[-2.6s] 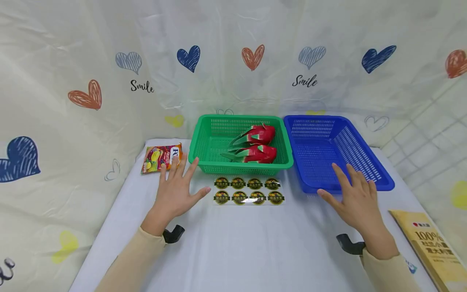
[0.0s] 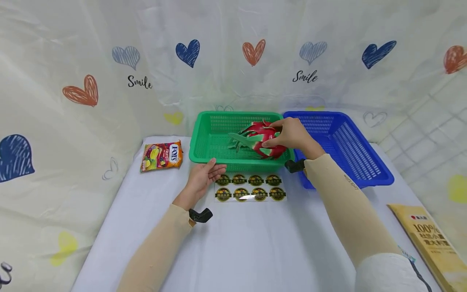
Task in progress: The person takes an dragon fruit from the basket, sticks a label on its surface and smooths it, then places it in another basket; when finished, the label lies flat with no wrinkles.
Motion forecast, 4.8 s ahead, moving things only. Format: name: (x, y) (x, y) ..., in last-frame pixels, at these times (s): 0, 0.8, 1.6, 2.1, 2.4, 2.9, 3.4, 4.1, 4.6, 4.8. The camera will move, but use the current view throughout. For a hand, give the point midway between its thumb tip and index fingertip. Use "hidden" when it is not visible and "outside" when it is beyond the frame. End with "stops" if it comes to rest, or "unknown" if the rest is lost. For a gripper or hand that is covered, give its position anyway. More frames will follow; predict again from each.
red dragon fruit: (269, 146) (280, 182) (264, 228) (259, 225) (259, 223) (263, 223) stops
sheet of gold and black labels: (250, 188) (250, 188) (250, 188) (250, 188) (250, 188) (250, 188) (250, 187) (255, 191) (261, 192) (262, 191)
round gold and black label: (239, 179) (239, 179) (239, 179) (239, 179) (239, 179) (239, 179) (239, 179) (244, 183) (255, 184) (256, 184)
round gold and black label: (223, 180) (223, 180) (223, 180) (223, 180) (223, 180) (223, 180) (223, 180) (231, 182) (239, 183) (241, 184)
left hand: (225, 161) (224, 161) (223, 161) (224, 162) (223, 161) (228, 168) (235, 178) (240, 184) (252, 185) (254, 185)
right hand: (273, 136) (290, 175) (269, 220) (263, 214) (262, 211) (272, 200) (286, 191) (274, 185) (266, 182) (268, 182)

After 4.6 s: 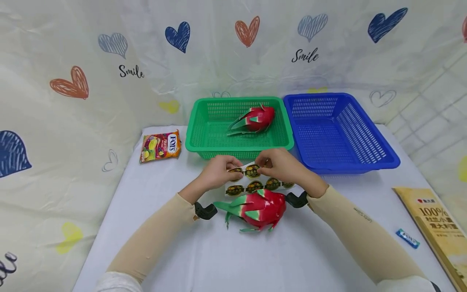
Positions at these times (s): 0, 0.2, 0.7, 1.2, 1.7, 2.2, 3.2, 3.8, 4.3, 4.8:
round gold and black label: (252, 171) (254, 171) (257, 171) (266, 187) (268, 200) (271, 207) stops
round gold and black label: (236, 171) (238, 172) (234, 169) (226, 169) stops
left hand: (249, 173) (251, 172) (247, 169) (236, 164) (260, 193) (269, 210) (267, 209) (268, 211) (270, 217) (263, 210)
right hand: (264, 169) (266, 169) (268, 170) (278, 184) (279, 196) (284, 204) (288, 208) (289, 206) (290, 213) (291, 210)

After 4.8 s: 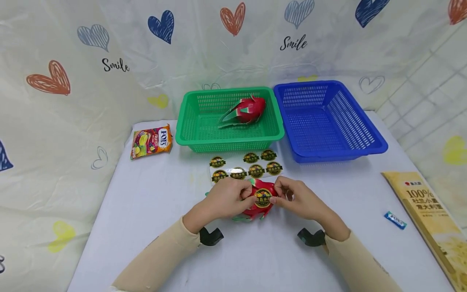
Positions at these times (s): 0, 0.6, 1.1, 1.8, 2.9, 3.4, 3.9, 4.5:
red dragon fruit: (255, 200) (254, 200) (254, 200) (254, 201) (249, 200) (283, 197) (333, 153) (335, 115)
round gold and black label: (263, 198) (262, 199) (262, 198) (263, 198) (260, 200) (300, 197) (354, 154) (351, 110)
left hand: (254, 199) (255, 196) (260, 206) (257, 202) (278, 119) (289, 121) stops
right hand: (282, 199) (280, 195) (281, 202) (280, 202) (256, 198) (289, 196) (343, 153) (346, 107)

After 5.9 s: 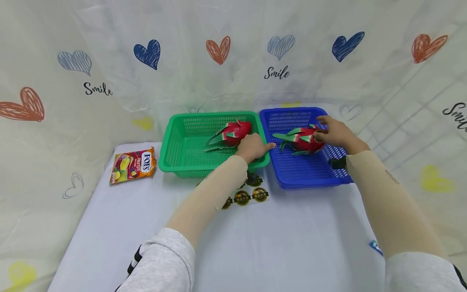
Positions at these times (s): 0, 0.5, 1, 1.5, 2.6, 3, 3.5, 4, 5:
red dragon fruit: (234, 134) (234, 134) (234, 134) (234, 134) (229, 135) (232, 131) (239, 142) (248, 173) (242, 231)
left hand: (275, 149) (262, 146) (215, 180) (198, 167) stops
right hand: (323, 127) (328, 129) (293, 133) (252, 128) (239, 131) (245, 131) (253, 136) (264, 168) (254, 227)

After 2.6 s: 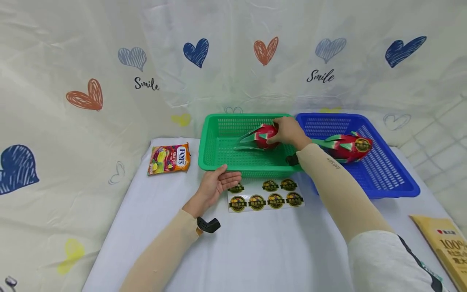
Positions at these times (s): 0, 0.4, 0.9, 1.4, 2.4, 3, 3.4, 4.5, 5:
red dragon fruit: (266, 136) (272, 133) (281, 144) (291, 177) (279, 236) stops
sheet of gold and black labels: (263, 195) (263, 195) (263, 195) (263, 195) (263, 195) (263, 195) (263, 195) (277, 202) (282, 203)
round gold and black label: (236, 188) (236, 188) (236, 188) (236, 188) (236, 188) (236, 188) (236, 188) (250, 190) (257, 192)
left hand: (237, 167) (237, 167) (238, 167) (237, 167) (235, 167) (236, 168) (231, 183) (248, 190) (255, 192)
right hand: (275, 133) (285, 134) (297, 139) (308, 173) (293, 234) (287, 239) (290, 234) (292, 198) (274, 192)

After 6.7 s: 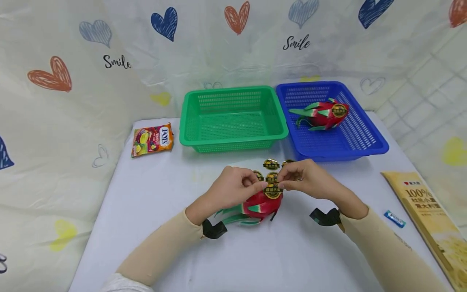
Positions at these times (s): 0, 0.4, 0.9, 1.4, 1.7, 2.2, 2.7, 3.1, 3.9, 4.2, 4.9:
red dragon fruit: (260, 204) (262, 204) (264, 204) (264, 204) (262, 204) (261, 204) (261, 203) (262, 203) (262, 204) (258, 202) (251, 202)
round gold and black label: (273, 190) (275, 198) (278, 202) (276, 204) (275, 205) (275, 207) (271, 204) (272, 204) (273, 204) (271, 206) (264, 207)
left hand: (267, 188) (272, 203) (273, 208) (266, 204) (270, 199) (271, 204) (272, 213) (270, 212) (265, 205) (264, 189) (285, 116)
right hand: (286, 187) (286, 195) (287, 194) (287, 199) (285, 198) (287, 200) (286, 206) (286, 206) (287, 204) (271, 203) (261, 201)

